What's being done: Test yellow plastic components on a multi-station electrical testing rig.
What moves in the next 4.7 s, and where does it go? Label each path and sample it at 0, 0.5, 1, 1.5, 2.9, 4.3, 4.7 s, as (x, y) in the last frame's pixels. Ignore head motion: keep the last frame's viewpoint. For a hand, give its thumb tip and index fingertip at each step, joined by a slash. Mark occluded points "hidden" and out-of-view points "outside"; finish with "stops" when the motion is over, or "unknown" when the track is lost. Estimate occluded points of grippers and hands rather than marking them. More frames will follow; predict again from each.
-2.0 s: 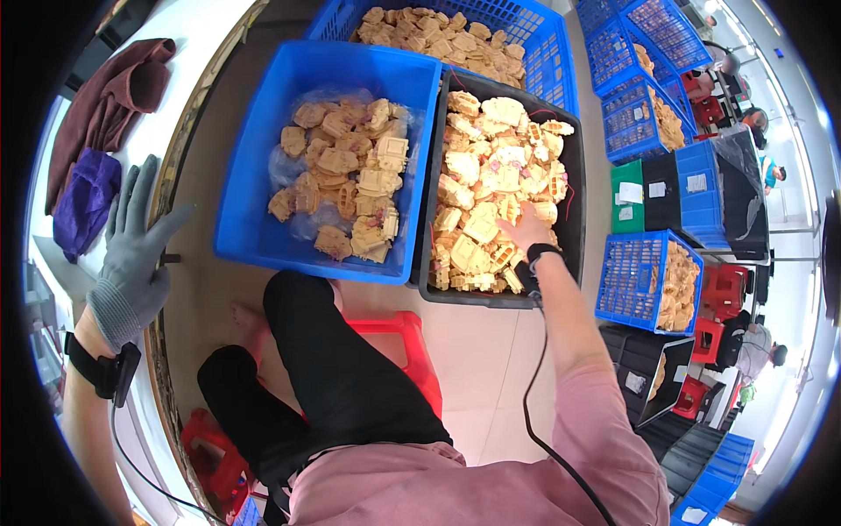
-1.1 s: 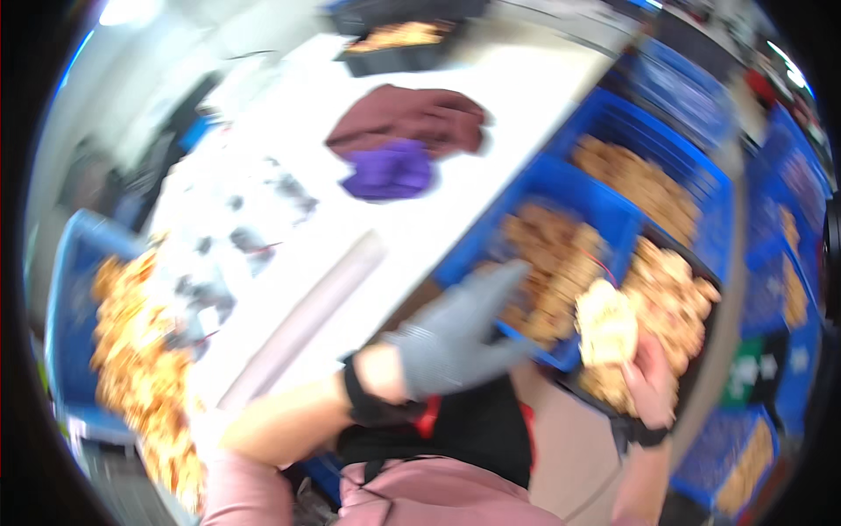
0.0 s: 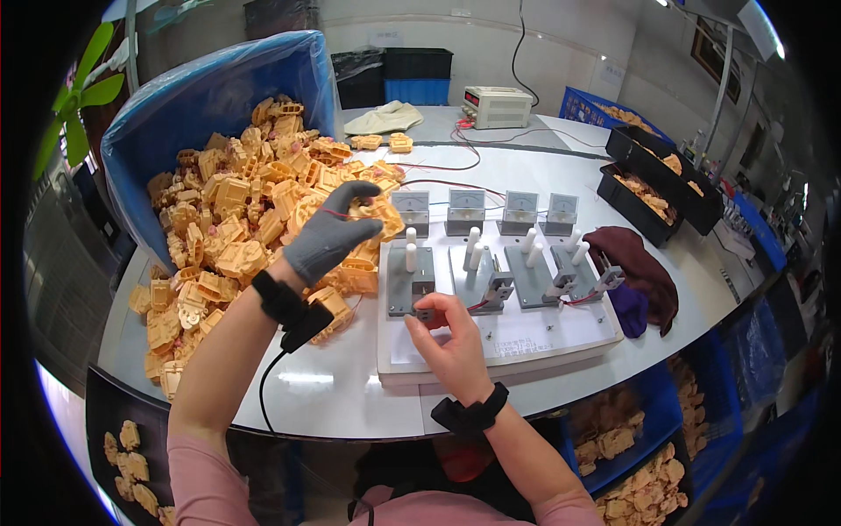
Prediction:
yellow plastic component with red wires: (373, 216) (408, 241) (410, 252) stops
left hand: (378, 227)/(378, 196) (411, 297)/(439, 247) (386, 383)/(380, 345) (390, 384)/(389, 353) (373, 373)/(373, 349) (374, 390)/(382, 362) (378, 386)/(387, 360)
right hand: (409, 322)/(419, 299) (407, 328)/(417, 304) (417, 345)/(421, 337) (420, 345)/(422, 338) (401, 343)/(413, 341) (415, 352)/(421, 342) (420, 350)/(423, 342)

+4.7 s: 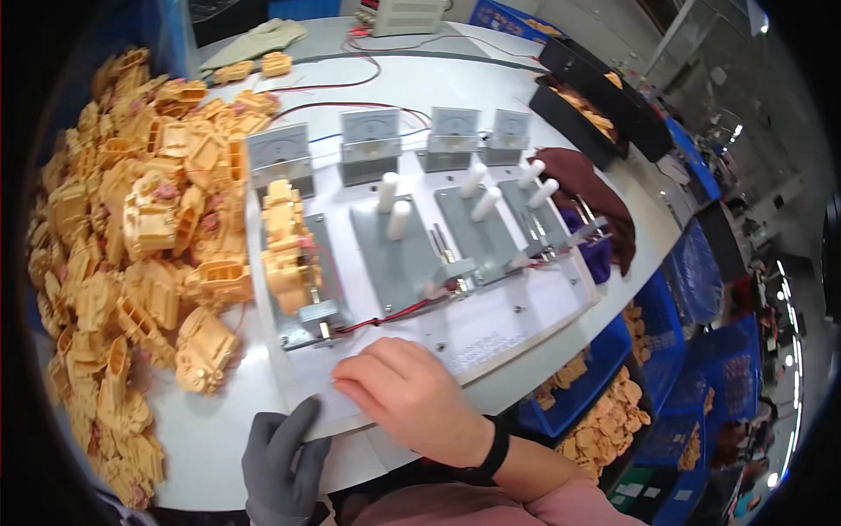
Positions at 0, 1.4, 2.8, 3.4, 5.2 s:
left hand: (309, 441)/(307, 402) (328, 432)/(309, 391) (302, 430)/(289, 392) (299, 439)/(288, 401) (302, 436)/(291, 398)
right hand: (347, 384)/(348, 376) (346, 385)/(343, 375) (327, 380)/(328, 369) (332, 389)/(333, 375) (333, 381)/(334, 369)

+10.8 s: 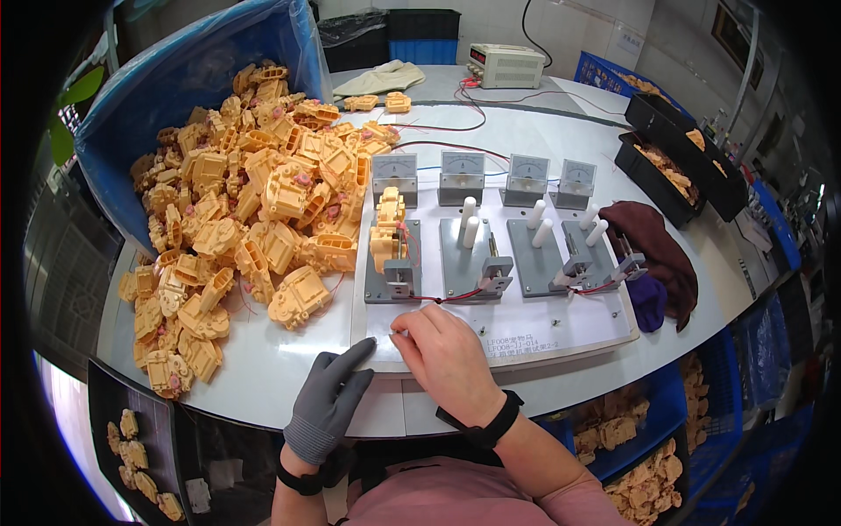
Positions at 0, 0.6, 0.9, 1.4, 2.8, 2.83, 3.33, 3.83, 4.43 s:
yellow plastic component with red wires: (389, 229) (389, 229) (389, 229) (389, 229) (367, 189) (366, 177) (602, 443) outside hidden
left hand: (370, 376)/(366, 342) (361, 376)/(360, 343) (361, 374)/(360, 341) (363, 372)/(362, 340) (376, 182)/(355, 148) (372, 172)/(356, 136) (501, 440)/(527, 404) (382, 381)/(387, 340) (376, 385)/(363, 334)
right hand: (399, 339)/(403, 330) (395, 338)/(400, 333) (395, 335)/(402, 332) (395, 336)/(401, 333) (365, 325)/(373, 282) (364, 325)/(378, 278) (602, 450)/(602, 437) outside (624, 474)/(628, 484)

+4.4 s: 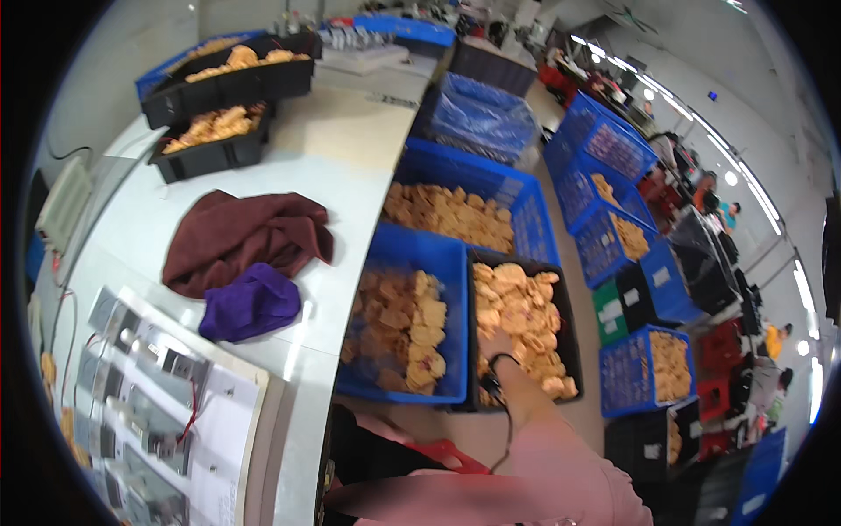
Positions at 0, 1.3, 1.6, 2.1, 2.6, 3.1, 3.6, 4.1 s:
left hand: outside (526, 425)/(512, 417) (578, 412)/(566, 408) (604, 410)/(595, 409) (627, 427)/(622, 425) (632, 481)/(633, 476) outside outside
right hand: (479, 334)/(494, 329) (563, 489)/(557, 492) outside outside outside outside outside unknown

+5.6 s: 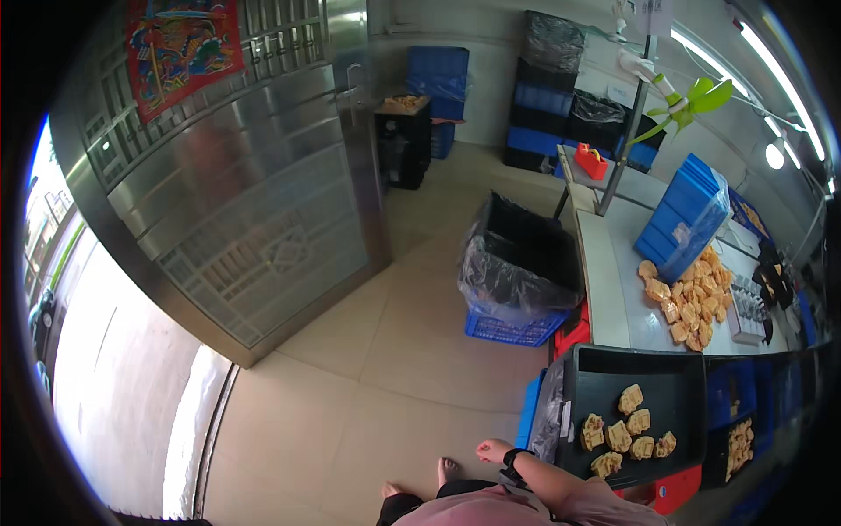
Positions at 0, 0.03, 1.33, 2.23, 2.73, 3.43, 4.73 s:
left hand: (342, 508)/(341, 510) (341, 505)/(340, 507) (318, 344)/(320, 348) (432, 136)/(432, 141) (409, 119)/(407, 125) (427, 78)/(420, 80) (414, 49)/(411, 49)
right hand: (473, 453)/(474, 452) (474, 452)/(475, 452) (505, 314)/(505, 320) (524, 221)/(524, 225) (499, 138)/(500, 142) (504, 93)/(505, 96) (478, 44)/(477, 45)

